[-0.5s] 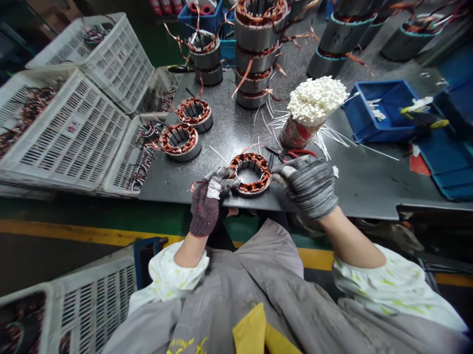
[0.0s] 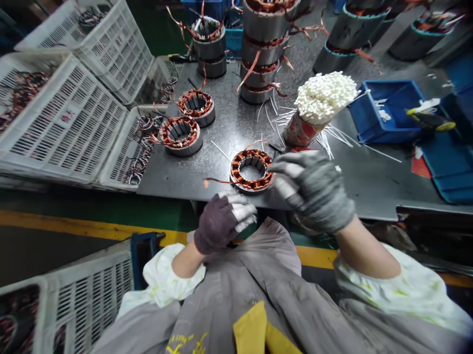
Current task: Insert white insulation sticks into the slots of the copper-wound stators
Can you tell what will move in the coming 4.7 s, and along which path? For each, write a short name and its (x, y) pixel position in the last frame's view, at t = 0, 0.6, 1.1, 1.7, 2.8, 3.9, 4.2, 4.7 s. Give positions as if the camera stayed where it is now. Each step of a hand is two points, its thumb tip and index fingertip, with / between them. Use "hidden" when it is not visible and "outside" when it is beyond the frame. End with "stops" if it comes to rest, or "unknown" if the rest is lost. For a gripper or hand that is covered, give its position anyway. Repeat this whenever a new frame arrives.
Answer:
white insulation stick: hidden hidden (318, 142) (273, 198) (264, 188) (266, 181) (268, 185) (276, 185)
left hand: (245, 212)/(250, 206) (252, 190)/(260, 179) (254, 190)/(260, 174) (256, 190)/(258, 175) (256, 178)/(250, 160) (260, 182)/(267, 173) (263, 190)/(269, 180) (263, 188)/(266, 178)
right hand: (277, 178)/(273, 167) (358, 119)/(341, 122) (359, 156)/(346, 151) (289, 219)/(280, 223) (274, 199)/(264, 196) (267, 183)/(266, 185) (265, 186)/(262, 182) (284, 185)/(274, 188)

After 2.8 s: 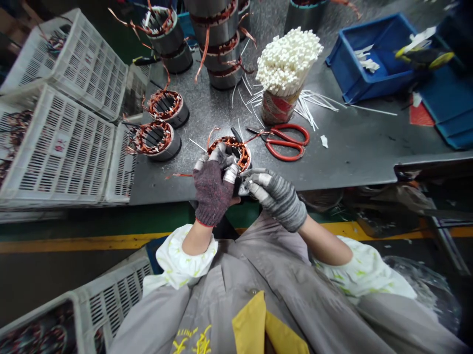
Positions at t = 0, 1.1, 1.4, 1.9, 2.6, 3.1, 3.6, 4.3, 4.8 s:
copper-wound stator: (229, 157) (224, 156) (224, 157) (225, 159) (225, 158) (238, 167) (235, 167) (229, 167) (227, 161)
white insulation stick: (241, 178) (240, 169) (243, 173) (245, 173) (236, 172) (254, 170) (246, 145) hidden hidden
left hand: (233, 169)/(224, 152) (235, 173)/(241, 162) (240, 179)/(245, 168) (240, 177)/(242, 167) (234, 178)/(233, 173) (247, 192)/(248, 182) (239, 191)/(242, 184) (236, 189)/(244, 179) (234, 183)/(238, 170)
right hand: (252, 187)/(243, 186) (243, 171)/(244, 173) (243, 175)/(241, 172) (254, 171)/(250, 176) (243, 163)/(238, 169) (263, 145)/(255, 149) (247, 170)/(244, 174) (305, 62)/(311, 58) (287, 179)/(274, 180)

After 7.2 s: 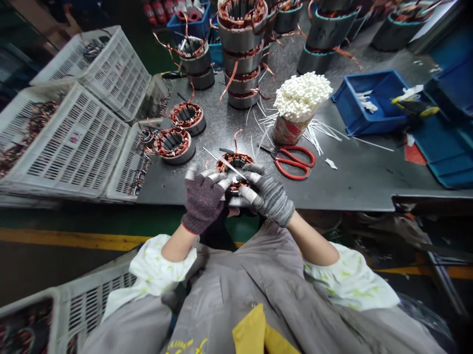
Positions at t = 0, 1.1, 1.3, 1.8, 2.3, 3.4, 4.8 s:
copper-wound stator: (236, 172) (232, 174) (230, 172) (231, 171) (232, 170) (230, 170) (249, 184)
white insulation stick: (232, 168) (228, 125) stops
white insulation stick: hidden (282, 151) (259, 192) (253, 194) (241, 189) (244, 183) (264, 186)
left hand: (224, 195)/(233, 183) (240, 193)/(243, 181) (241, 195)/(243, 181) (237, 190)/(239, 183) (237, 191)/(240, 179) (240, 189)/(244, 182) (254, 203)/(255, 199)
right hand: (243, 189)/(239, 178) (313, 164)/(307, 161) (278, 222)/(271, 221) (267, 222)/(256, 223) (250, 201)/(242, 203) (247, 186)/(244, 186) (278, 163)/(270, 165)

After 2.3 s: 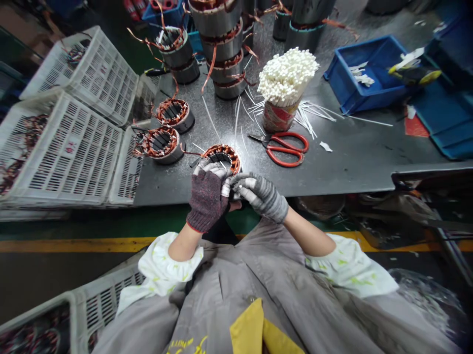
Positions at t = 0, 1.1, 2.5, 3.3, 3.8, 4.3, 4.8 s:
copper-wound stator: (220, 164) (217, 164) (238, 177) (233, 166) (231, 166) stops
red-handled scissors: (282, 147) (282, 147) (282, 147) (307, 167) (275, 179) (279, 183) (279, 184)
white insulation stick: (231, 183) (234, 176) (252, 178) (225, 162) stops
left hand: (228, 185)/(229, 172) (230, 183)/(233, 175) (245, 195)/(245, 191) (229, 180)/(229, 178) stops
right hand: (241, 193)/(234, 196) (237, 179)/(235, 179) (263, 152)/(257, 155) (296, 173)/(295, 161) (264, 187)/(274, 173) (268, 187)/(278, 175) (265, 185)/(279, 180)

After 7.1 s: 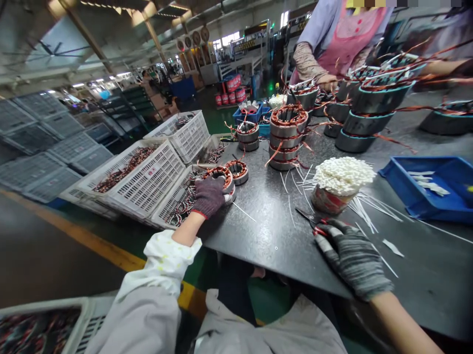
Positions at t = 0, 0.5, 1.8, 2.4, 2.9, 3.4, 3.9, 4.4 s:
copper-wound stator: (219, 184) hidden hidden (229, 163) stops
copper-wound stator: (288, 121) (288, 121) (258, 145) (280, 230) (282, 234) (279, 227) stops
red-handled scissors: (315, 225) (316, 221) (316, 220) (321, 218) (340, 233) stops
left hand: (232, 192)/(222, 184) (263, 136)/(253, 132) (273, 146)/(263, 148) (288, 263)/(284, 242) (273, 235)/(272, 232) (276, 273)/(290, 266) (274, 246)/(281, 239) (278, 250)/(286, 241)
right hand: (318, 235)/(319, 227) (317, 230)/(315, 222) (314, 230)/(316, 219) (313, 222)/(309, 224) (288, 251)/(281, 231) (276, 250)/(283, 239) (307, 225)/(303, 217) (357, 182)/(353, 180)

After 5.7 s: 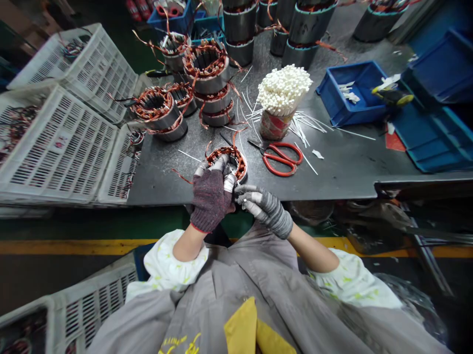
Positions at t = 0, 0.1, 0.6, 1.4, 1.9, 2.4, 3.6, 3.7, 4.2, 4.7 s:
copper-wound stator: (226, 166) (228, 167) (226, 166) (226, 164) (225, 166) (226, 166) (236, 177) (236, 175) (229, 174) (226, 175)
white insulation stick: (236, 182) (240, 187) (243, 183) (243, 180) (242, 183) (245, 176) (260, 189) (271, 193) (261, 138) hidden
left hand: (230, 179)/(227, 160) (231, 177)/(224, 157) (235, 179)/(240, 170) (237, 184)/(241, 175) (237, 186)/(242, 175) (238, 187)/(244, 175) (229, 196)/(232, 185) (226, 195)/(228, 186) (235, 198)/(238, 191) (229, 195)/(238, 186)
right hand: (247, 204)/(238, 206) (248, 206)/(237, 207) (244, 180)/(244, 180) (242, 180)/(244, 181) (243, 180)/(244, 180) (239, 183)/(240, 184) (255, 180)/(244, 170) (246, 188)/(237, 183) (236, 171)/(233, 175) (295, 93)/(300, 92)

